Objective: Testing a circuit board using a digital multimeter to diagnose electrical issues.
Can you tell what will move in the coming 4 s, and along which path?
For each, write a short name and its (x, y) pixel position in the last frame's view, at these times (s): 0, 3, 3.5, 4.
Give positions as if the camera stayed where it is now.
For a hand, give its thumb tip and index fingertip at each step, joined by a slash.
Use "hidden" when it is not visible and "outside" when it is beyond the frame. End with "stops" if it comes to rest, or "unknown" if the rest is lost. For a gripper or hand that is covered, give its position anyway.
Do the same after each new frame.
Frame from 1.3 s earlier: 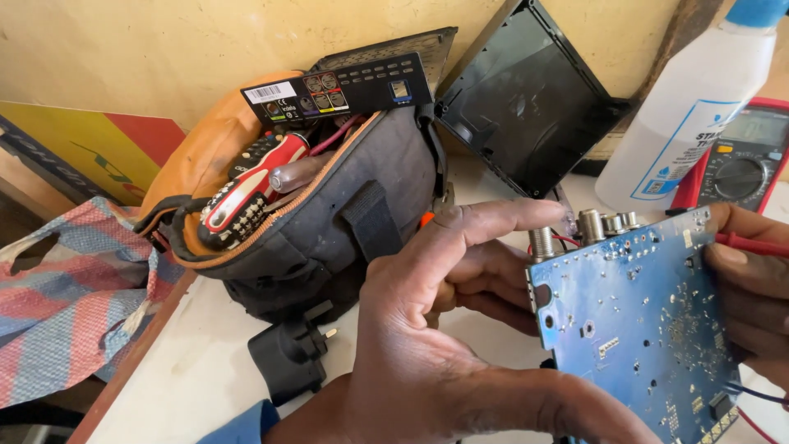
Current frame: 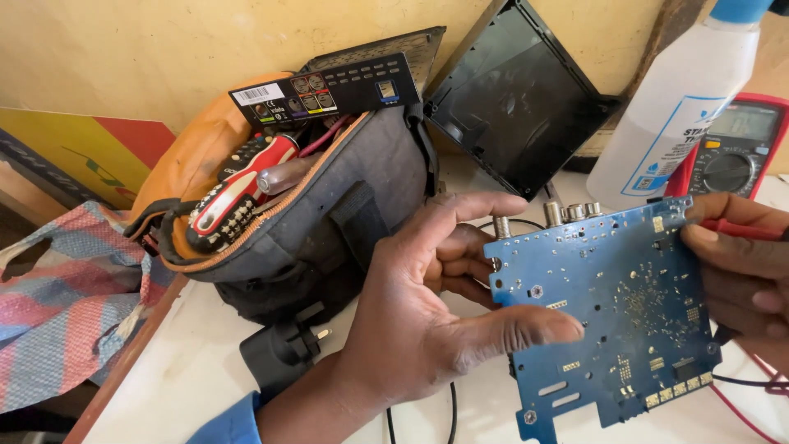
blue circuit board: (607, 314) (655, 239) (653, 244) (642, 248)
left hand: (562, 329)/(527, 208) (488, 312)/(523, 315) (502, 314)/(528, 321) (462, 294)/(499, 310)

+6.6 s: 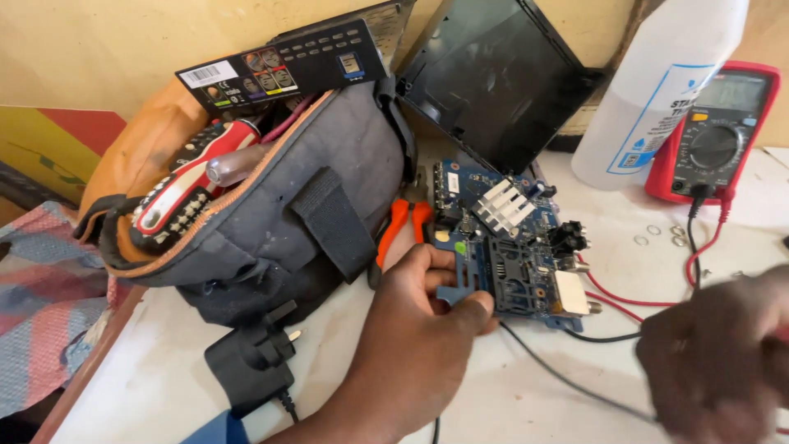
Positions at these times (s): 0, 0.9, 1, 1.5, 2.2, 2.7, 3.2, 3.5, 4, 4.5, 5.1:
blue circuit board: (508, 244) (523, 266) stops
red multimeter probe: hidden (738, 327) (741, 323) (728, 268) (689, 273) (701, 262) (701, 272) (696, 274) (675, 286) (655, 260) (634, 267)
black multimeter probe: hidden (593, 372) (610, 370) (567, 428) (528, 352) (522, 351) (519, 326) (513, 321) (517, 326) (534, 341) (539, 339)
left hand: (486, 287)/(463, 259) (562, 366)/(556, 384) (590, 416)/(590, 427) (596, 419)/(579, 404) (568, 356)/(579, 329) (574, 352)/(581, 327) (561, 330)/(568, 321) (566, 323)/(570, 316) (556, 329)/(557, 323) (562, 344)/(566, 331) (565, 338)/(564, 334)
right hand: (706, 346)/(751, 358) (657, 338)/(585, 337) (659, 334)/(590, 327) (735, 237)/(651, 263) (607, 297)/(590, 305) (635, 277)/(607, 289) (607, 315)/(622, 263) (615, 347)/(618, 269) (611, 319)/(600, 266) (599, 281)/(603, 300) (584, 297)/(583, 303)

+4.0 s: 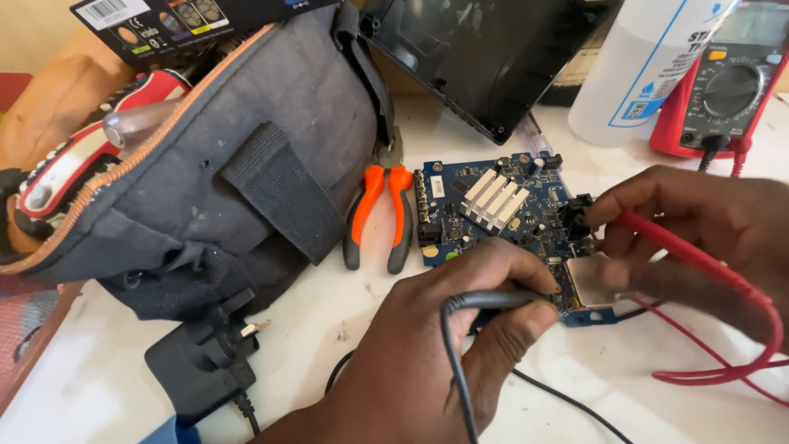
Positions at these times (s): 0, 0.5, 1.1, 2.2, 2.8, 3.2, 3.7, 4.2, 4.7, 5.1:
blue circuit board: (505, 231) (502, 233) (502, 233) (502, 233) (502, 233) (502, 233) (502, 233) (517, 241) (514, 241) (512, 221)
red multimeter probe: (672, 244) (653, 216) (629, 225) (623, 223) (618, 222) (619, 222) (697, 160) (697, 215) (689, 220) (691, 210)
black multimeter probe: (499, 300) (519, 316) (526, 313) (527, 306) (528, 302) (533, 308) (445, 290) (429, 254) (430, 253) (411, 244)
left hand: (545, 302)/(546, 294) (552, 318)/(557, 302) (555, 311)/(554, 306) (549, 307)/(558, 305) (546, 310)/(561, 307) (537, 308)/(563, 308) (492, 243)/(524, 215) (485, 250)/(477, 198) (496, 261)/(481, 196) (506, 279)/(471, 175)
right hand: (602, 283)/(591, 227) (590, 243)/(595, 264) (574, 261)/(573, 268) (571, 265)/(564, 285) (569, 272)/(563, 288) (571, 271)/(560, 285) (648, 173)/(620, 167) (599, 233)/(624, 216) (594, 283)/(621, 217) (603, 280)/(627, 206)

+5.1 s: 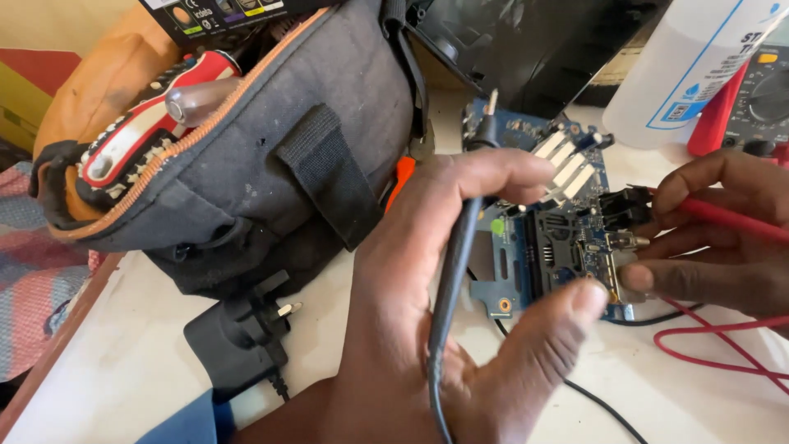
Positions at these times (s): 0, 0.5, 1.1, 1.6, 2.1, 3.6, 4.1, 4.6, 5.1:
blue circuit board: (549, 220) (565, 182) (572, 168) (570, 178) (577, 178) (593, 175) (621, 228) (622, 243) (572, 281)
red multimeter probe: (727, 218) (739, 201) (765, 210) (743, 207) (745, 206) outside outside outside (678, 230)
black multimeter probe: (461, 234) (494, 256) (468, 231) (474, 239) (487, 235) (466, 232) (416, 197) (450, 189) (470, 266)
left hand: (562, 272)/(523, 169) (565, 306)/(538, 170) (574, 312)/(536, 150) (559, 319)/(541, 161) (531, 319)/(563, 153) (578, 291)/(549, 165) (581, 233)/(493, 144) (575, 195)/(480, 55) (548, 204)/(533, 123)
right hand: (631, 285)/(659, 212) (640, 277)/(690, 189) (622, 272)/(716, 194) (620, 270)/(705, 201) (623, 264)/(705, 204) (682, 231)/outside (730, 299)/(704, 242) (726, 226)/outside (624, 238)/(628, 236)

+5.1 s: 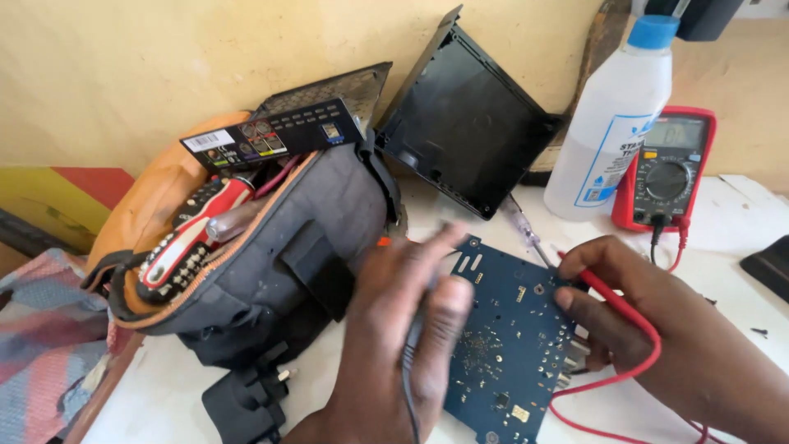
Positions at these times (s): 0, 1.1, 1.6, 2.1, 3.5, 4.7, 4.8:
blue circuit board: (505, 335) (523, 355) (526, 361) (525, 368) (524, 368) (510, 363) (510, 363)
black multimeter probe: (414, 331) (499, 349) (502, 351) (506, 354) (507, 352) (497, 321) (497, 321)
left hand: (450, 290)/(460, 222) (532, 344)/(538, 313) (536, 346)/(540, 311) (541, 345)/(543, 313) (541, 344)/(544, 309) (529, 326)/(535, 294) (529, 327)/(536, 294)
right hand: (560, 295)/(566, 293) (620, 280)/(576, 293) (614, 276)/(577, 297) (610, 279)/(577, 307) stops

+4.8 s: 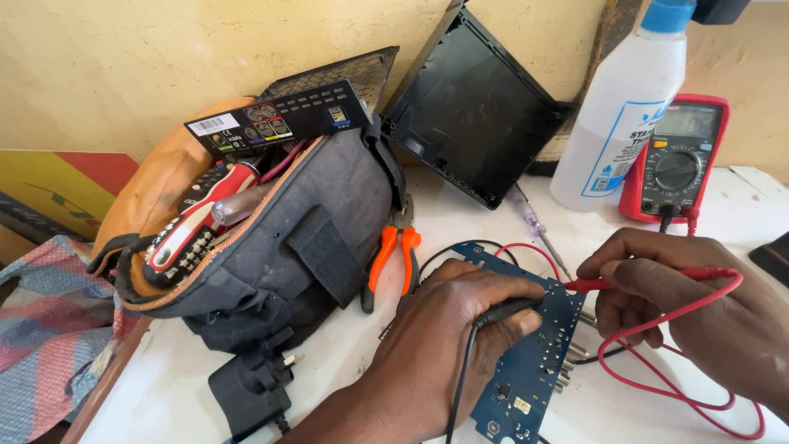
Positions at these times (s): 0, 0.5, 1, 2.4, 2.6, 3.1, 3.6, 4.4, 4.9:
blue circuit board: (518, 352) (518, 352) (518, 352) (518, 352) (517, 348) (514, 346) (529, 338) (524, 354) (525, 360)
red multimeter probe: (616, 281) (616, 281) (615, 282) (635, 255) (645, 258) (618, 276) (644, 246) (618, 258) (651, 246)
black multimeter probe: (505, 310) (506, 309) (506, 310) (495, 312) (489, 305) (484, 307) (466, 275) (473, 306) (494, 323)
left hand: (538, 315)/(545, 284) (539, 314)/(545, 285) (540, 314)/(544, 286) (529, 309)/(538, 284) (527, 303)/(534, 278) (521, 301)/(530, 278) (514, 292)/(508, 227) (516, 310)/(521, 273) (527, 316)/(522, 295)
right hand: (619, 269)/(584, 294) (623, 270)/(585, 293) (625, 268)/(585, 295) (632, 242)/(593, 246) (610, 239)/(585, 262) (567, 296)/(564, 284) (607, 282)/(605, 237) (584, 255)/(562, 260) (641, 226)/(611, 248)

